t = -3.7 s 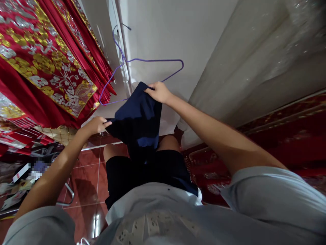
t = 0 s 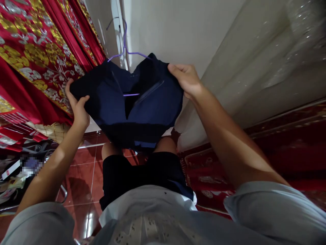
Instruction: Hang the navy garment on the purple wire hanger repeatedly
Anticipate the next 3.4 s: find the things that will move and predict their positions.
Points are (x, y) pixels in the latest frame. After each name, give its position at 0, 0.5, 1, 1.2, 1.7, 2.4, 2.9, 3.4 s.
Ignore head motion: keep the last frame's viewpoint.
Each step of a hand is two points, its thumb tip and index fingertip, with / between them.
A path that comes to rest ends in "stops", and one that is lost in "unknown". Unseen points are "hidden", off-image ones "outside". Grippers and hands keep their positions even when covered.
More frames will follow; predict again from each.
navy zippered garment: hidden (123, 108) (126, 105) (134, 109) (132, 107) (133, 109) (134, 108) (139, 108)

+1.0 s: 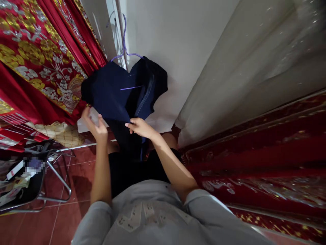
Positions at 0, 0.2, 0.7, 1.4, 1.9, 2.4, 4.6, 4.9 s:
navy zippered garment: (125, 102) (133, 106) (131, 105) (132, 106) (133, 105) (138, 105) (137, 114) (132, 141)
left hand: (102, 114)/(94, 108) (132, 132)/(135, 128) (134, 129)/(137, 126) (136, 129)/(137, 131) (133, 129)/(133, 132) (125, 92)/(122, 82) (116, 117)/(112, 119) (128, 112)/(123, 117)
right hand: (125, 125)/(132, 130) (136, 127)/(136, 131) (135, 127)/(137, 130) (142, 120)/(148, 116) (133, 50)/(136, 53) (127, 71)/(130, 73) (141, 122)/(138, 122) (132, 134)/(125, 125)

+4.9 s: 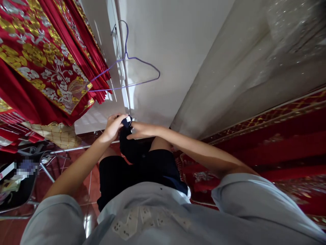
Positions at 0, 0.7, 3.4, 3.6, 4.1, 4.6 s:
navy zippered garment: (129, 143) (135, 122) (140, 105) (138, 103) (144, 96) (145, 84)
purple wire hanger: (125, 68) (125, 68) (124, 60) (125, 57) (127, 50) (143, 17)
left hand: (126, 114)/(121, 119) (123, 123)/(121, 124) (92, 74)/(96, 68) (92, 76)/(89, 69) (105, 77)/(100, 69) (95, 47)/(97, 46)

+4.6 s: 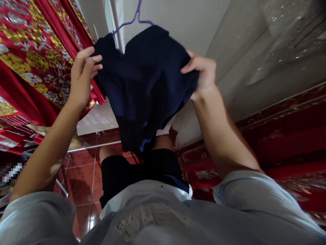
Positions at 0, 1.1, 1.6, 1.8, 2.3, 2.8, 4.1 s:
navy zippered garment: (143, 85) (128, 109) (123, 97) (128, 102) (135, 107) (129, 108) (128, 105)
purple wire hanger: (138, 22) (101, 64) (106, 45) (109, 51) (118, 66) stops
left hand: (93, 52)/(95, 50) (87, 68)/(82, 57) (116, 107)/(118, 101) (122, 114)/(120, 114) (131, 126)/(121, 118) (132, 130)/(131, 128) (135, 120)/(134, 115)

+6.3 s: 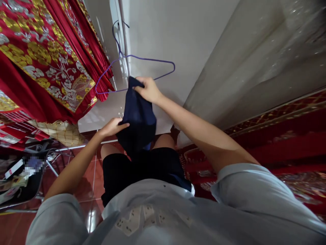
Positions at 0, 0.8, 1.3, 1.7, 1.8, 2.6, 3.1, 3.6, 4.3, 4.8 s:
navy zippered garment: (138, 119) (131, 111) (131, 112) (134, 114) (134, 115) (136, 102) (139, 102) (139, 82) (116, 142) (125, 96)
purple wire hanger: (130, 68) (129, 65) (130, 65) (131, 65) (131, 65) (123, 58) (119, 55) (104, 48) (120, 96) (127, 37)
left hand: (128, 120)/(123, 122) (101, 84)/(97, 89) unknown
right hand: (133, 88)/(133, 89) (147, 84)/(158, 85) (145, 86)/(154, 88) (147, 87)/(157, 88) (146, 86)/(157, 87) (166, 67)/(168, 68) unknown

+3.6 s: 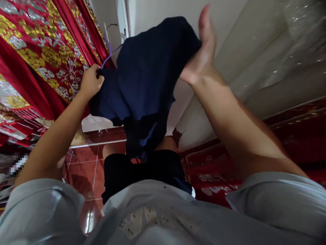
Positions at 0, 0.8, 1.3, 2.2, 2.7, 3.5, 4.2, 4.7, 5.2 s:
navy zippered garment: (143, 85) (118, 142) (129, 98) (128, 108) (144, 107) (136, 105) (140, 107) (147, 102) (134, 137)
purple wire hanger: (112, 53) (125, 98) (133, 43) (137, 62) stops
left hand: (102, 78)/(102, 77) (145, 92)/(151, 85) (89, 95)/(101, 95) (128, 124)/(123, 118) (141, 131)/(142, 128) (142, 120)/(142, 118) (126, 75)/(123, 76) (111, 99)/(118, 106) (127, 117)/(128, 118)
right hand: (207, 7)/(167, 59) (139, 108)/(142, 86) (153, 79)/(164, 59) (139, 120)/(142, 125) (138, 123)/(146, 134) (139, 67)/(138, 76) (140, 93)/(140, 100) (137, 120)/(136, 125) (130, 131)/(131, 121)

